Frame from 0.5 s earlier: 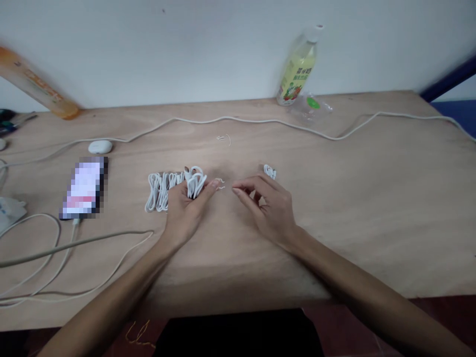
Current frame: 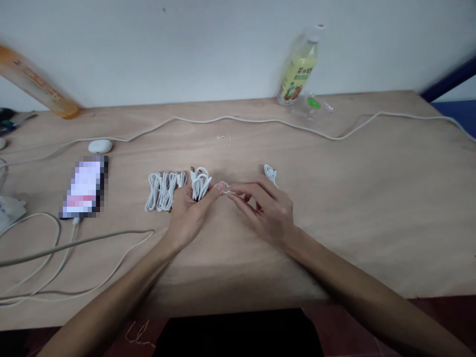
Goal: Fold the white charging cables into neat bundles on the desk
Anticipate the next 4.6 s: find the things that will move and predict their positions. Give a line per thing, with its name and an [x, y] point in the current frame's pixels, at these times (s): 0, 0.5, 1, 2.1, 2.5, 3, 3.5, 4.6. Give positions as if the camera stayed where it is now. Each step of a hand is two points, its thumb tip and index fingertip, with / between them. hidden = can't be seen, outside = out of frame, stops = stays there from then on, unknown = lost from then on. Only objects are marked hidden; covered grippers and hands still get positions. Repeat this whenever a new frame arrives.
white USB charging cable: [200, 184] [204, 185] [204, 186] [203, 186] [205, 189] [208, 190] [200, 186] [211, 191]
left hand: [231, 183]/[221, 196] [227, 186]/[221, 199] [226, 186]/[220, 199] [229, 184]/[221, 200] [224, 187]/[214, 202] [223, 187]/[215, 200] [219, 182]/[213, 198] [225, 189]/[222, 205]

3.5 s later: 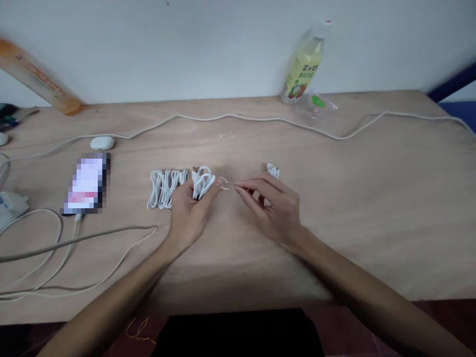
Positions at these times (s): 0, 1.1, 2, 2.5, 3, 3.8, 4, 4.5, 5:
white USB charging cable: [202, 183] [213, 189] [212, 189] [214, 188] [221, 196] [221, 194] [217, 192] [212, 187] [217, 192]
white twist tie: [225, 183] [230, 194] [231, 194] [230, 194] [237, 194] [235, 195] [232, 193] stops
left hand: [222, 180]/[215, 197] [228, 187]/[225, 204] [228, 187]/[228, 201] [230, 188]/[217, 203] [227, 196]/[224, 203] [225, 194]/[220, 205] [225, 192]/[220, 203] [228, 186]/[221, 200] [230, 189]/[224, 202]
right hand: [239, 187]/[231, 190] [234, 192]/[228, 195] [235, 191]/[229, 195] [235, 192]/[230, 197] [232, 192]/[235, 201] [232, 196]/[236, 201] [232, 195]/[235, 200] [234, 189]/[241, 195] [235, 189]/[235, 194]

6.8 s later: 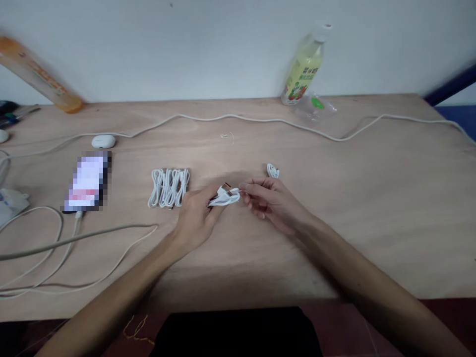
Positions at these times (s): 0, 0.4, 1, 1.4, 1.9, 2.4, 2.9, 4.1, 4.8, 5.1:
white USB charging cable: [225, 196] [225, 195] [221, 194] [218, 190] [208, 184] [209, 182] [211, 182] [216, 187] [234, 194] [232, 191]
white twist tie: [242, 191] [242, 193] [238, 195] [238, 191] [233, 185] [234, 185] [240, 195] hidden hidden hidden
left hand: [229, 197]/[232, 202] [229, 196]/[231, 203] [230, 195]/[234, 200] [234, 191]/[233, 200] [227, 183]/[221, 198] [228, 183]/[221, 198] [226, 185]/[223, 194] [218, 169]/[231, 177] [241, 194]/[243, 173] [237, 188]/[234, 169]
right hand: [234, 186]/[242, 197] [234, 188]/[241, 200] [234, 192]/[240, 202] [238, 184]/[239, 200] [239, 182]/[240, 194] [235, 180]/[242, 190] [249, 188]/[240, 191] [246, 188]/[244, 191] [233, 187]/[238, 194] [237, 180]/[244, 176]

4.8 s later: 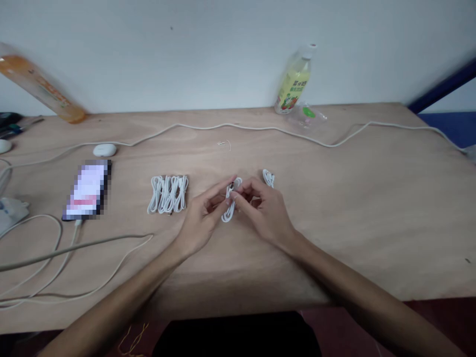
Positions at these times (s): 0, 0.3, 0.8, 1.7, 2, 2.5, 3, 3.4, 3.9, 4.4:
left hand: [238, 199]/[240, 179] [234, 193]/[231, 175] [231, 192]/[234, 185] [229, 185]/[239, 186] [228, 185]/[237, 184] [225, 182]/[232, 182] [228, 186]/[231, 185] [228, 188]/[232, 187] [241, 197]/[228, 208] [236, 193]/[238, 189]
right hand: [230, 193]/[236, 199] [233, 186]/[241, 182] [238, 180]/[246, 188] [238, 185]/[236, 190] [237, 187]/[236, 193] [233, 189]/[234, 193] [226, 197]/[228, 203] [227, 194]/[224, 202] [233, 190]/[233, 197] [233, 189]/[230, 198]

